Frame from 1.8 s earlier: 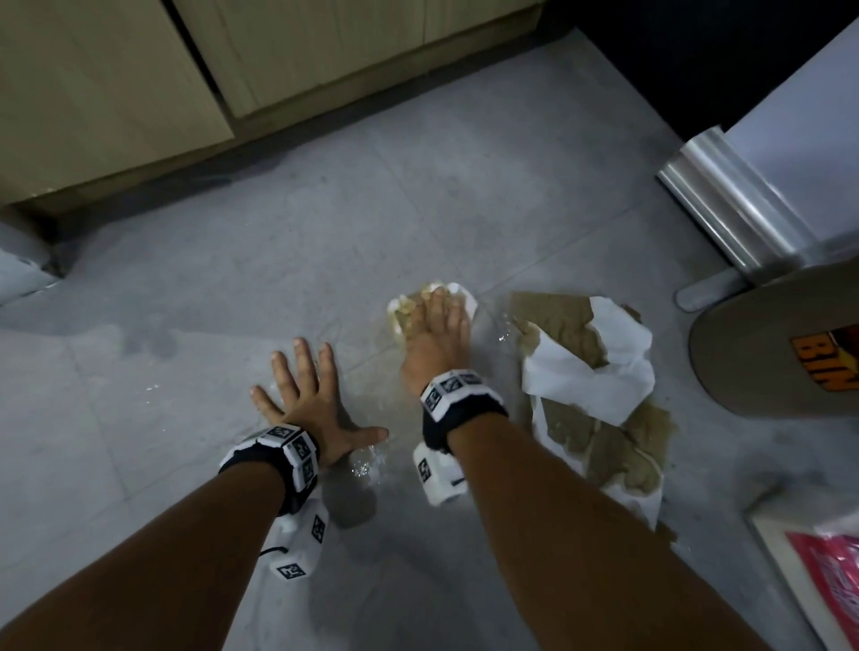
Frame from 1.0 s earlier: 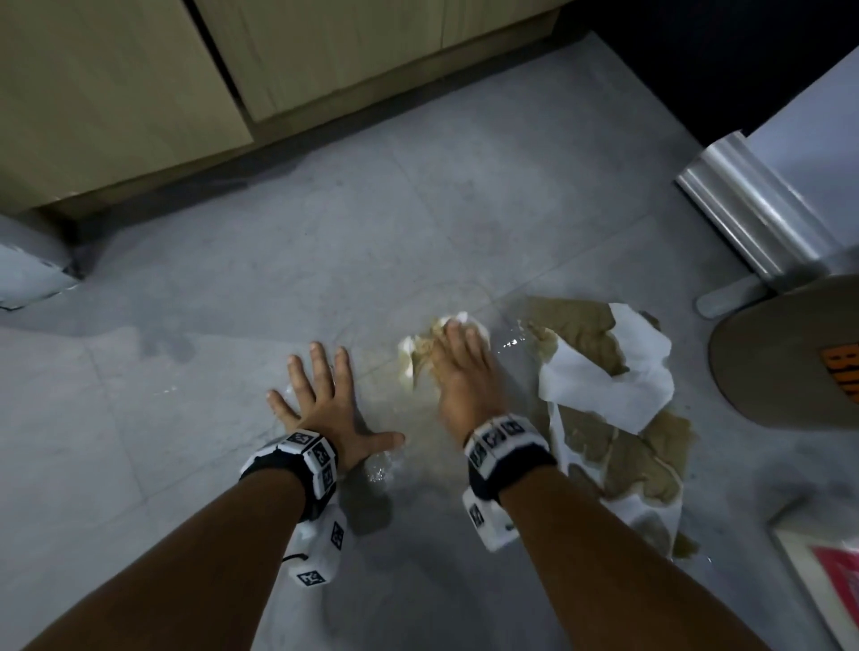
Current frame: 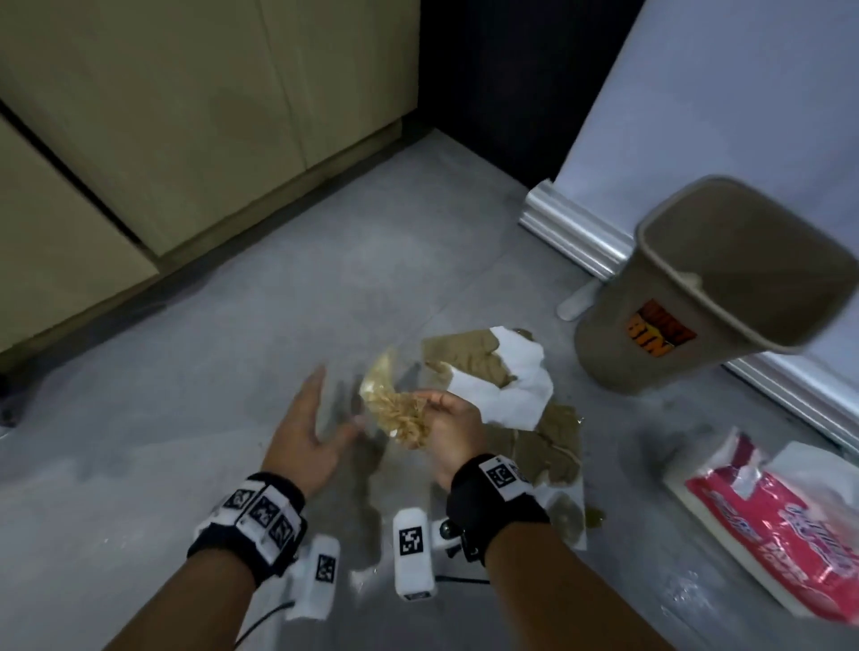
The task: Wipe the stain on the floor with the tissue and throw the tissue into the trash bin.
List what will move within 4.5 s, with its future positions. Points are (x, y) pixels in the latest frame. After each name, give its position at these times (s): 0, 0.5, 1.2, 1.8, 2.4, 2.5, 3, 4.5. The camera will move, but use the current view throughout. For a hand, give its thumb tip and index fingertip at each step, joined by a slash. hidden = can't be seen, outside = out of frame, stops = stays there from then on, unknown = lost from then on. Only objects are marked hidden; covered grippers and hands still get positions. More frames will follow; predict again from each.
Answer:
crumpled stained tissue: (395, 405) (565, 353) (739, 287) hidden hidden hidden hidden hidden
brown-soaked white tissue sheet: (490, 372) (490, 372) (490, 372) (490, 372) (482, 368) (476, 363) (483, 365) (478, 389)
left hand: (364, 429)/(320, 375) (560, 333)/(571, 334) (693, 295)/(677, 276) (580, 339)/(562, 274) (444, 476)/(390, 398) stops
right hand: (416, 414)/(404, 401) (560, 356)/(565, 327) (749, 289)/(745, 268) (648, 368)/(648, 362) (463, 397)/(484, 361) (454, 396)/(467, 359) (463, 398)/(467, 351) (472, 409)/(486, 397)

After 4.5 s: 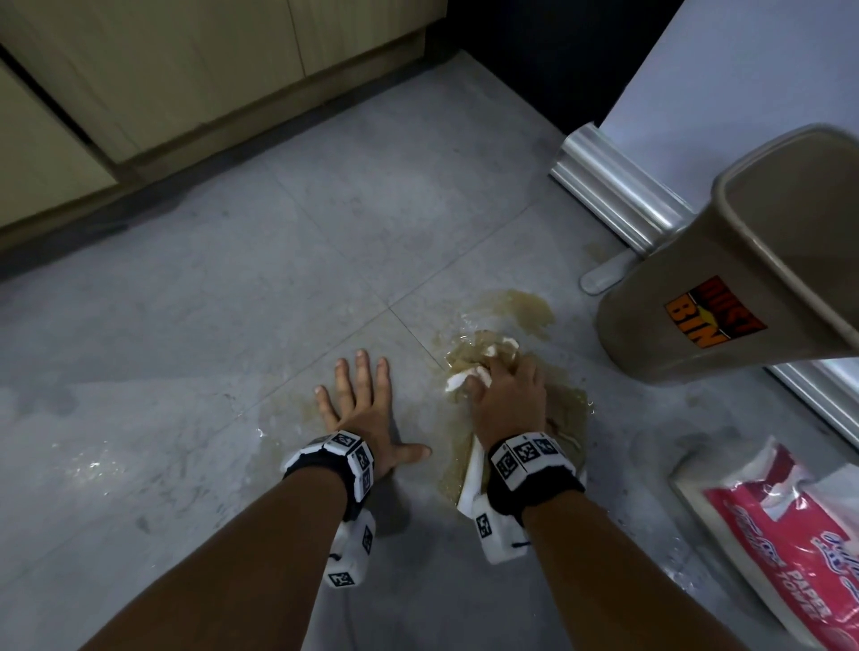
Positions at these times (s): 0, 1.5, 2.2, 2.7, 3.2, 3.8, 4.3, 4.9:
brown-soaked white tissue sheet: (481, 360) (459, 341) (444, 347) (485, 366) (450, 345) (454, 360) (436, 357) (461, 354)
right hand: (472, 382)/(488, 371) (449, 378)/(456, 326) (444, 370)/(434, 338) (493, 361)/(494, 347) (436, 406)/(432, 345) (449, 403)/(459, 360) (433, 412)/(438, 354) (449, 406)/(459, 349)

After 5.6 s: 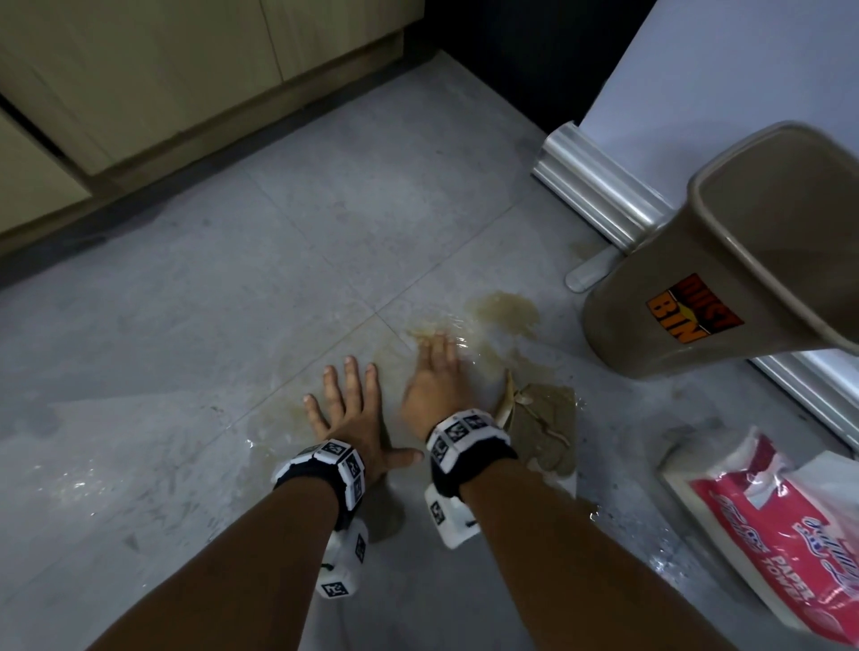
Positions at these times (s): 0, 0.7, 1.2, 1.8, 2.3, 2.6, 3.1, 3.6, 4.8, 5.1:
brown-soaked white tissue sheet: (434, 337) (480, 364) (528, 342) (521, 309) (526, 311) (502, 342) (496, 347) (450, 339) (450, 329) (459, 358)
right hand: (412, 385)/(429, 338) (450, 411)/(468, 361) (501, 374)/(532, 341) (487, 338)/(515, 312) (496, 332)/(527, 311) (478, 381)/(497, 338) (483, 378)/(498, 337) (447, 383)/(451, 345) (430, 374)/(453, 330) (450, 408)/(457, 355)

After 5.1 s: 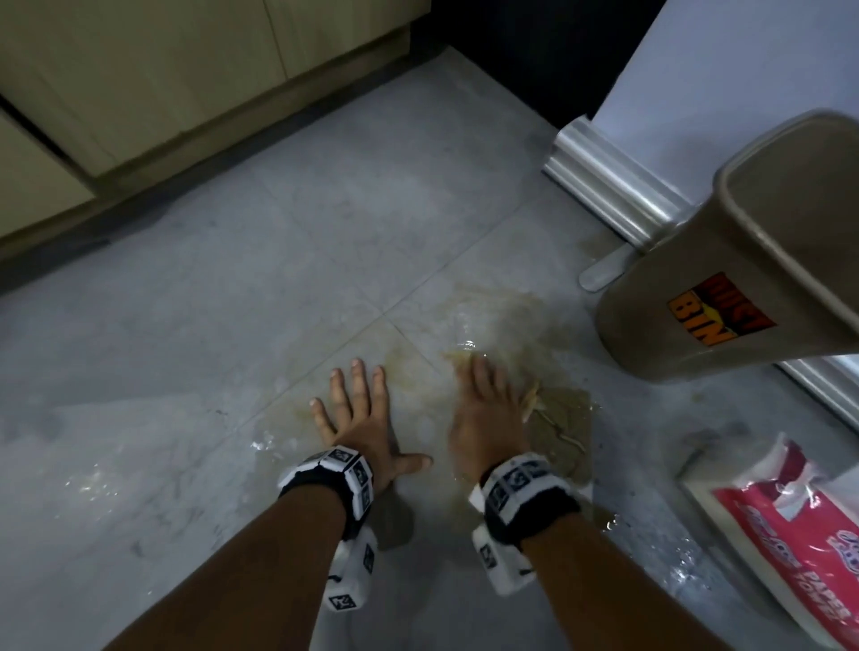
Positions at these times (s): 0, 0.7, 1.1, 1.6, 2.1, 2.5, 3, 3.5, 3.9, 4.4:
brown-soaked white tissue sheet: (468, 361) (526, 320) (520, 318) (404, 383) (473, 400) (684, 333) outside hidden hidden hidden
brown-soaked white tissue sheet: (557, 436) (557, 436) (557, 436) (557, 436) (557, 436) (557, 436) (557, 436) (557, 436) (544, 447) (507, 441)
left hand: (431, 462)/(374, 369) (432, 465)/(375, 371) (433, 464)/(376, 370) (426, 462)/(373, 367) (458, 445)/(409, 357) (646, 340)/(676, 327) (794, 285)/(779, 253) (781, 297)/(809, 199) (481, 491)/(432, 395) (459, 545)/(384, 422)
right hand: (459, 413)/(466, 357) (494, 345)/(522, 315) (495, 353)/(508, 317) (413, 439)/(405, 384) (484, 402)/(472, 392) (707, 326)/(679, 323) outside outside (511, 496)/(554, 434) (475, 509)/(489, 449)

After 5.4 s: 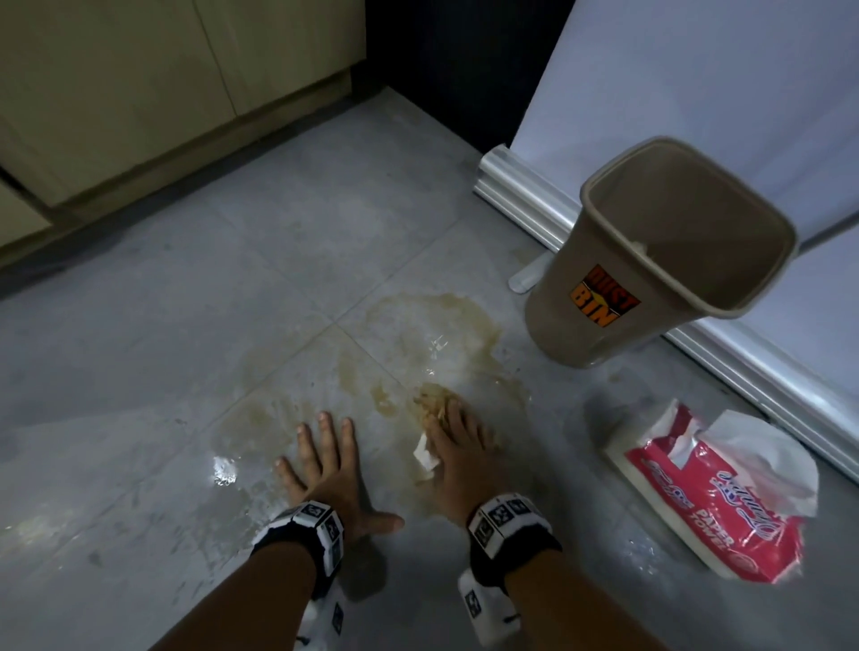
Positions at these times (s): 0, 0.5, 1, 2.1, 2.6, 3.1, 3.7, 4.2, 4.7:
brown-soaked white tissue sheet: (438, 421) (449, 441) (428, 432) (493, 406) (494, 394) (463, 379) (422, 410) (424, 408) (461, 395)
right hand: (432, 470)/(429, 411) (418, 495)/(422, 438) (420, 504)/(425, 430) (472, 447)/(495, 410) (475, 434)/(497, 394) (436, 420)/(460, 385) (406, 471)/(417, 422) (441, 477)/(438, 430) (458, 455)/(469, 408)

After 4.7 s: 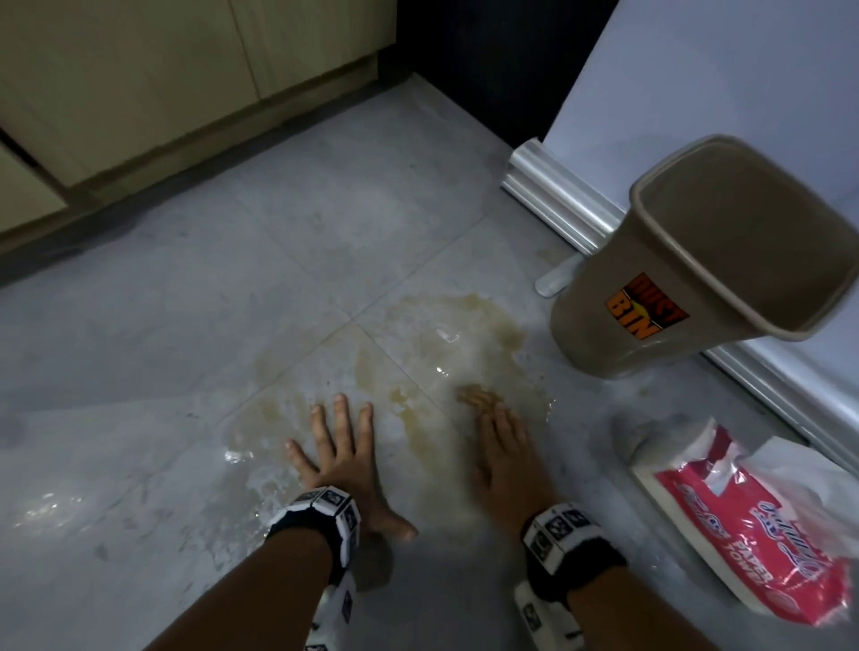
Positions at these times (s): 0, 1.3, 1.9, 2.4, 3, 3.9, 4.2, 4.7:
brown-soaked white tissue sheet: (479, 400) (503, 380) (484, 384) (491, 360) (465, 354) (419, 361) (480, 383) (439, 431)
right hand: (475, 464)/(487, 414) (487, 427)/(507, 388) (500, 413)/(495, 388) (482, 389)/(498, 367) (460, 390)/(483, 354) (397, 404)/(424, 363) (462, 410)/(482, 388) (463, 450)/(454, 446)

